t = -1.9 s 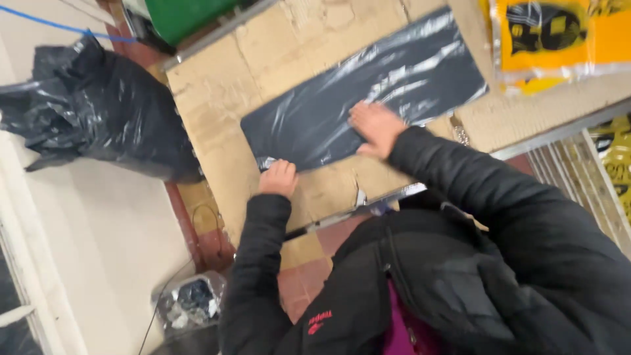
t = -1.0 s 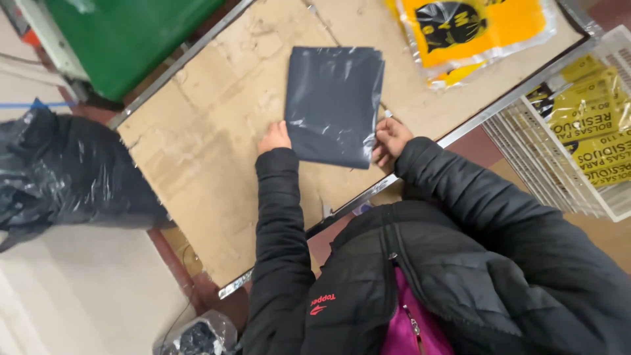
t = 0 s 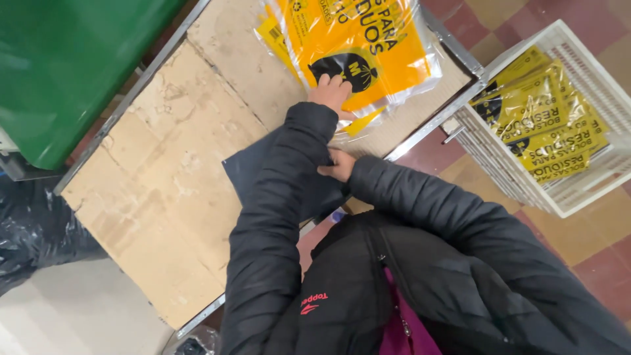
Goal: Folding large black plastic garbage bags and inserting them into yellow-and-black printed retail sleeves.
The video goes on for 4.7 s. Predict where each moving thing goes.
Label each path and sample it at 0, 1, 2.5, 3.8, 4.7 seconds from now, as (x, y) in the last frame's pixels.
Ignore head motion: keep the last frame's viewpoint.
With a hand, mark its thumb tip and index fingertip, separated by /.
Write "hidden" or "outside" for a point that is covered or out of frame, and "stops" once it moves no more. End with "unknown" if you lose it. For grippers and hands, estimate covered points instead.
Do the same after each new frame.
black garbage bags: (271, 170) (331, 103) (290, 204) outside hidden
yellow printed sleeve: (353, 44) (228, 157) (204, 158) outside (618, 217)
left hand: (351, 113)/(345, 92) (221, 215)/(217, 212) (238, 230)/(227, 216) (416, 279)/(424, 278) (353, 266)/(352, 263)
right hand: (319, 171)/(314, 162) (357, 128)/(358, 105) (271, 143)/(277, 137) outside (445, 228)/(449, 223)

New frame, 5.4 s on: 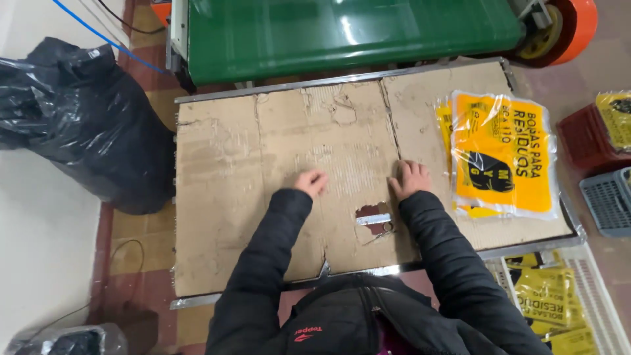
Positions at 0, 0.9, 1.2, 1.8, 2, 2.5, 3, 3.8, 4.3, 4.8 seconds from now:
black garbage bags: hidden (316, 47) (322, 78) (330, 183) (339, 157) (332, 161) (329, 178) (329, 171) (337, 180) (337, 156)
left hand: (327, 177)/(327, 179) (270, 85)/(283, 79) (278, 142)/(286, 130) (180, 151)/(195, 148) (232, 81)/(235, 77) (238, 220)/(225, 226) (272, 199)/(254, 194) (222, 122)/(249, 122) (245, 143)/(232, 127) (237, 129)/(238, 122)
right hand: (391, 180)/(401, 161) (392, 170)/(396, 159) (401, 167)/(400, 156) (454, 240)/(455, 245) (441, 188)/(439, 188) (430, 199)/(433, 200) (429, 187)/(436, 179) (405, 104)/(407, 91) (417, 124)/(410, 114) unknown

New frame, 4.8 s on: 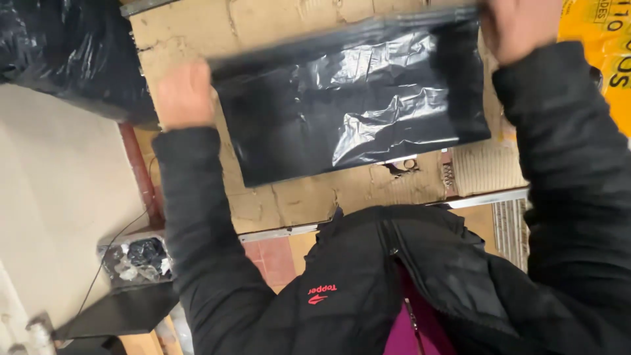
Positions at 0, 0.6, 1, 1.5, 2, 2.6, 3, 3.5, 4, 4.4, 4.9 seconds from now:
black garbage bags: (350, 99) (372, 91) (369, 98) (402, 88) (402, 89) (430, 100) (402, 135) (413, 111) (520, 97) (417, 171) (425, 146)
yellow printed sleeve: (599, 49) (599, 49) (599, 49) (599, 49) (599, 49) (599, 49) (552, 36) (568, 10) (347, 60) (333, 67) (316, 70)
left hand: (207, 80)/(205, 71) (361, 103)/(352, 73) (293, 170)/(287, 145) (337, 90)/(341, 112) (357, 71)/(337, 57) (514, 46)/(509, 40) (487, 73)/(486, 66) (440, 60)/(444, 49) (313, 111)/(314, 104) (337, 109)/(321, 92) (314, 120)/(314, 114)

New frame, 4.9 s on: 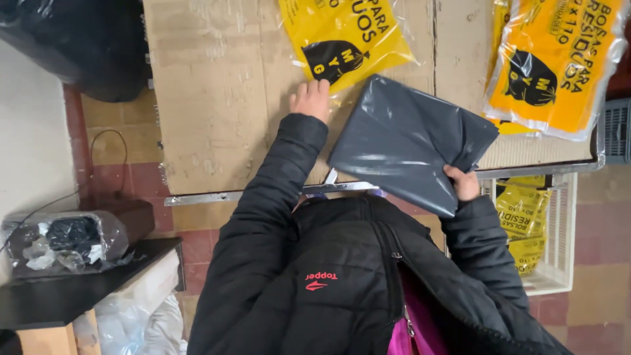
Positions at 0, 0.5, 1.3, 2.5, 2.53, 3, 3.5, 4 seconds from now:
black garbage bags: (412, 143) (381, 117) (363, 96) hidden hidden hidden hidden hidden
yellow printed sleeve: (343, 39) (338, 25) (370, 91) (543, 303) outside stops
left hand: (322, 95)/(323, 88) (310, 91)/(308, 85) (312, 174)/(323, 163) (452, 175)/(459, 173) (447, 174)/(453, 172) (397, 172)/(400, 169) (363, 149)/(365, 144) (401, 67)/(402, 64)
right hand: (446, 162)/(442, 154) (410, 154)/(407, 153) (415, 163)/(416, 161) (509, 322)/(509, 321) (500, 319)/(501, 317) (494, 197)/(497, 197) (457, 134)/(467, 120) (472, 124)/(484, 123)

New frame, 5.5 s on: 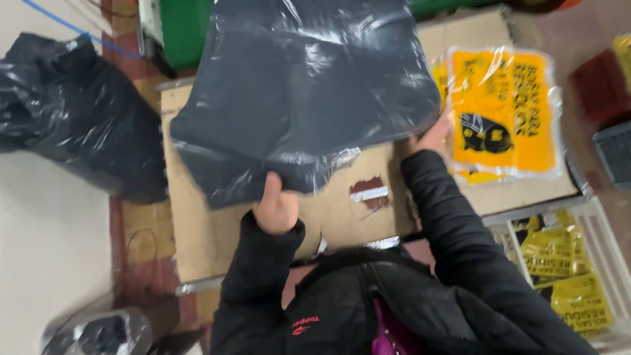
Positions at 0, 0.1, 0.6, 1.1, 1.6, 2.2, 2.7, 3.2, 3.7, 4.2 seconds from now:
black garbage bags: (306, 99) (305, 139) (331, 141) (340, 135) (336, 149) (328, 169) (335, 177) (336, 167) (344, 137) (348, 144)
left hand: (279, 178)/(280, 163) (267, 230)/(271, 206) (211, 81)/(218, 94) (250, 201)/(239, 209) (280, 178)/(264, 173) (302, 120)/(298, 111) (199, 149)/(210, 142) (225, 142)/(216, 127) (223, 118)/(227, 111) (306, 177)/(302, 167)
right hand: (422, 125)/(447, 105) (456, 130)/(459, 117) (449, 148)/(450, 132) (447, 168)/(455, 159) (434, 144)/(443, 128) (386, 79)/(387, 75) (438, 111)/(430, 108) (424, 93)/(420, 86) (448, 103)/(452, 98) (394, 165)/(394, 156)

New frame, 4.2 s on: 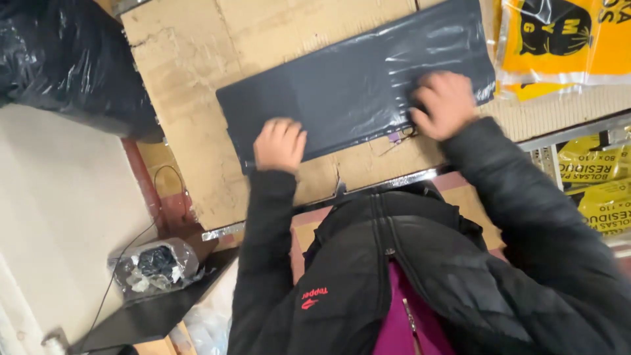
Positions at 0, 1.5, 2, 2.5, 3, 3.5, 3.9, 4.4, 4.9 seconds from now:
black garbage bags: (355, 87) (396, 76) (421, 101) (417, 143) (412, 140) (420, 126) (456, 157) (434, 111) (377, 121)
yellow printed sleeve: (567, 41) (567, 41) (567, 41) (546, 62) (559, 42) (425, 52) (344, 31) (334, 26) (350, 8)
left hand: (307, 133)/(301, 122) (338, 90)/(327, 95) (394, 67)/(387, 57) (490, 100)/(497, 83) (505, 47)/(503, 42) (321, 88)/(320, 80) (331, 79)/(331, 74) (332, 106)/(321, 91) (315, 104)/(309, 104)
right hand: (414, 109)/(415, 97) (414, 138)/(414, 131) (463, 97)/(507, 50) (432, 162)/(429, 146) (435, 157)/(434, 142) (456, 145)/(453, 127) (497, 177)/(496, 161) (461, 143)/(462, 127) (431, 71)/(428, 71)

